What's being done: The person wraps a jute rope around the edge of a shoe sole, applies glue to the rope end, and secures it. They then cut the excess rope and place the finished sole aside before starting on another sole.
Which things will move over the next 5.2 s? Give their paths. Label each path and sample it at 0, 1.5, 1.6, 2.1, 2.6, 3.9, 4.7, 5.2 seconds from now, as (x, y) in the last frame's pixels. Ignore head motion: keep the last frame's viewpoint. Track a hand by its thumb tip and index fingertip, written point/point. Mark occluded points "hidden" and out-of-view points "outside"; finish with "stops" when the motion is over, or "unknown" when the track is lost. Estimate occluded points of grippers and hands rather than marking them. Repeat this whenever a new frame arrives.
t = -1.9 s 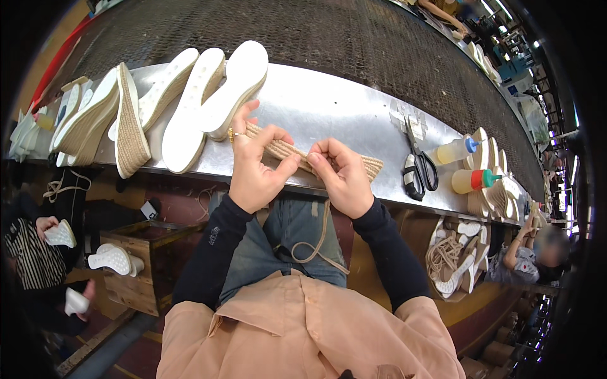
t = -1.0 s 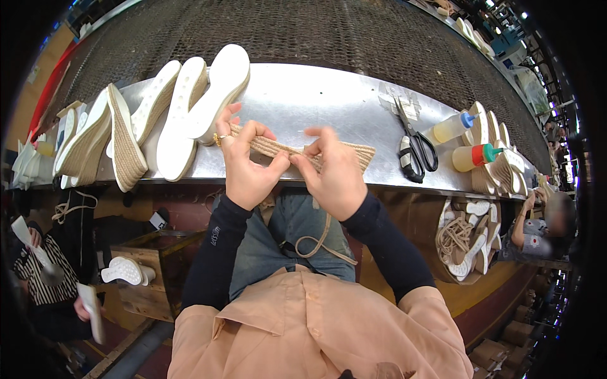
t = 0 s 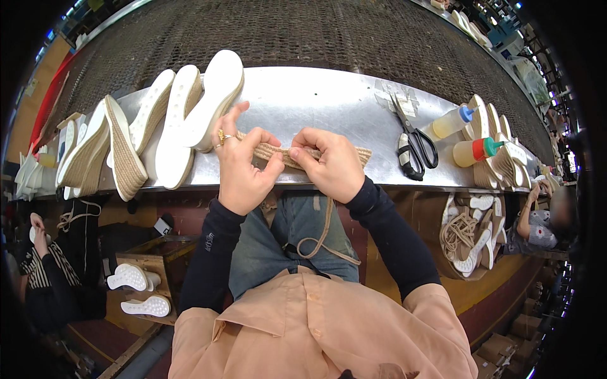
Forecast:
jute-wrapped white wedge sole: (287, 157) (285, 159) (284, 159) (290, 158) (296, 158) (313, 152) (310, 157) (311, 156)
braided jute rope: (325, 231) (326, 229) (327, 227) (326, 228) (332, 225) (340, 216) (328, 193) (330, 186)
black scissors with taped handle: (412, 139) (412, 139) (412, 139) (412, 139) (412, 139) (410, 137) (317, 222) (307, 210)
left hand: (276, 155)/(271, 147) (275, 152)/(270, 148) (275, 150)/(270, 147) (276, 154)/(268, 146) (281, 151)/(267, 148) (292, 135)/(286, 138) (290, 139)/(285, 139) (292, 139)/(291, 140)
right hand: (294, 151)/(298, 150) (290, 152)/(297, 150) (292, 149)/(300, 148) (299, 147)/(298, 148) (312, 143)/(313, 133) (401, 148)/(412, 146) (312, 235)/(326, 238) (294, 220)/(319, 230)

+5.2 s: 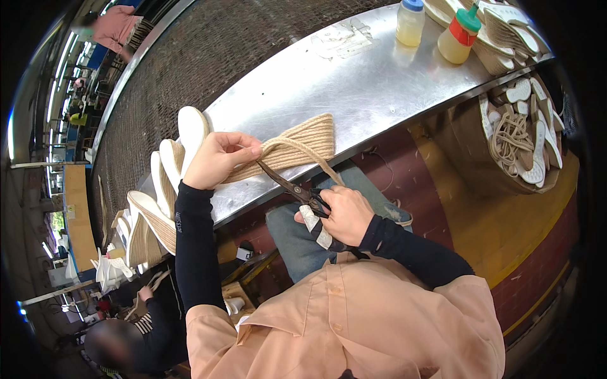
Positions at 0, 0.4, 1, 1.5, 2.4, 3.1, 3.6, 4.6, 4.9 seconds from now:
jute-wrapped white wedge sole: (283, 154) (282, 151) (285, 150) (289, 149) (263, 163) (262, 167) (259, 168) (292, 151) (273, 161)
braided jute rope: (324, 167) (329, 163) (326, 160) (344, 184) (337, 222) stops
black scissors with taped handle: (311, 201) (308, 195) (311, 188) (378, 104) (388, 79) stops
left hand: (257, 151)/(260, 150) (259, 149)/(262, 149) (261, 146)/(262, 146) (266, 188)/(267, 177) (245, 164)/(242, 164) (246, 167)/(244, 170) (244, 166)/(241, 175) (254, 175)/(249, 169) (257, 169)/(254, 168)
right hand: (304, 216)/(335, 213) (299, 213)/(326, 206) (323, 197)/(326, 196) (370, 130)/(389, 121) (267, 154)/(266, 147) (268, 160)/(268, 152) (271, 160)/(268, 152) (370, 67)/(374, 58) (279, 167)/(273, 148)

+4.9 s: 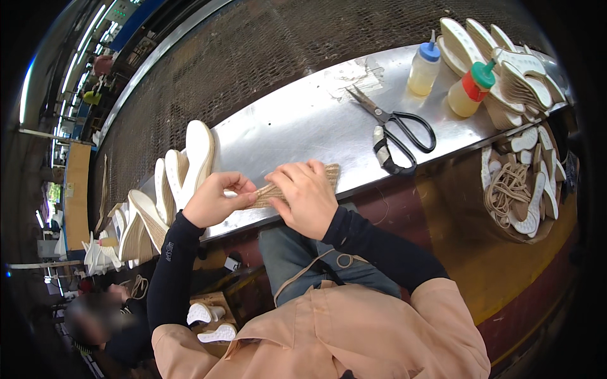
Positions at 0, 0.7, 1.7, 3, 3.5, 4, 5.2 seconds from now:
left hand: (254, 197)/(251, 195) (250, 196)/(250, 200) (252, 196)/(247, 196) (255, 193)/(254, 192) (258, 190)/(249, 169) (259, 208)/(203, 188) (247, 200)/(189, 185)
right hand: (274, 200)/(271, 181) (274, 202)/(273, 185) (275, 201)/(273, 184) (276, 199)/(268, 176) (279, 197)/(274, 172) (331, 176)/(344, 151) (311, 190)/(321, 148)

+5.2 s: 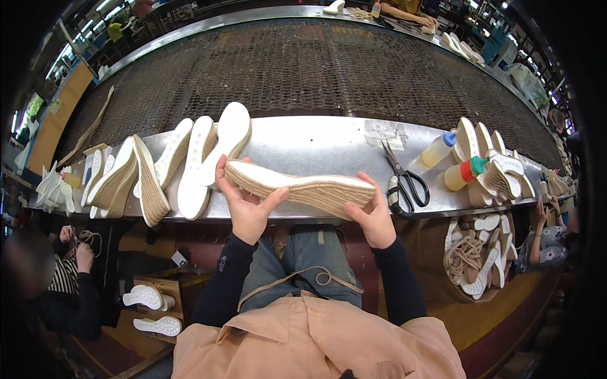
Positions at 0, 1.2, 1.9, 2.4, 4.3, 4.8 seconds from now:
left hand: (284, 193)/(226, 156) (286, 214)/(276, 192) (297, 213)/(294, 192) (298, 216)/(291, 197) (296, 188)/(295, 173) (298, 185)/(300, 172)
right hand: (344, 203)/(356, 175) (351, 200)/(360, 157) (316, 203)/(312, 195) (316, 205)/(312, 193) (297, 212)/(306, 173) (309, 195)/(317, 158)

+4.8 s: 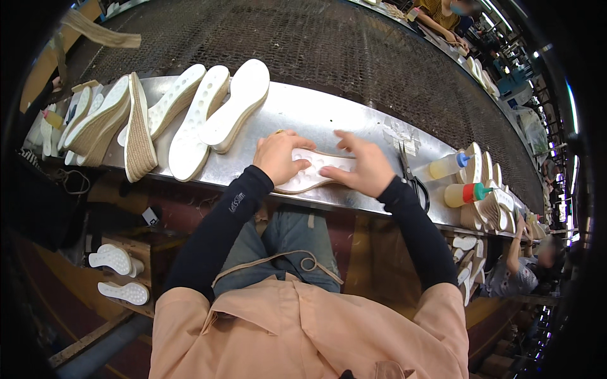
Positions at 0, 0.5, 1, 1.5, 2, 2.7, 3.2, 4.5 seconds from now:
jute-wrapped white wedge sole: (322, 169) (329, 174) (333, 175) (321, 175) (323, 176) (336, 184) (347, 214) (515, 190)
left hand: (306, 164)/(311, 151) (305, 165)/(317, 155) (313, 168)/(319, 158) (269, 211)/(264, 138) (292, 208)/(282, 135) (210, 146)/(264, 125) (229, 140)/(276, 129) (274, 166)/(274, 163)
right hand: (321, 178)/(335, 141) (354, 191)/(361, 157) (353, 195)/(380, 155) (352, 198)/(375, 157) (350, 196)/(366, 166) (363, 230)/(406, 198) (365, 270)/(422, 247) (525, 192)/(535, 202)

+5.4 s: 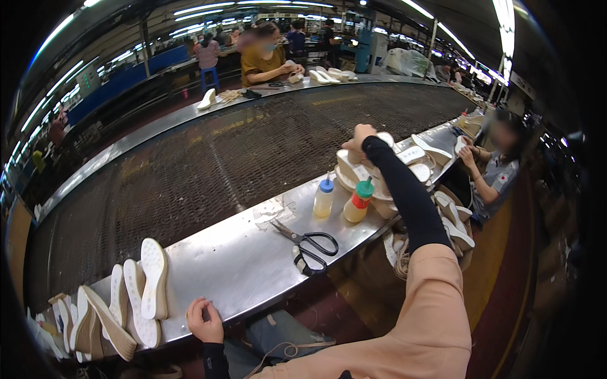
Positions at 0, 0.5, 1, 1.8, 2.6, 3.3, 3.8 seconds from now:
braided jute rope: (283, 345) (283, 345) (283, 345) (283, 345) (283, 345) (260, 357) outside
jute-wrapped white wedge sole: (139, 305) (139, 305) (144, 301) (151, 292) (218, 289) stops
left hand: (208, 306)/(207, 304) (210, 308)/(206, 303) (167, 332)/(137, 313) (157, 333)/(146, 311) (199, 354)/(196, 347) (202, 370)/(196, 365) unknown
right hand: (345, 147)/(360, 138) (316, 187)/(327, 181) (231, 301)/(238, 298) (234, 287)/(231, 247) (289, 311)/(288, 306) (299, 357)/(303, 349) (331, 331)/(332, 325)

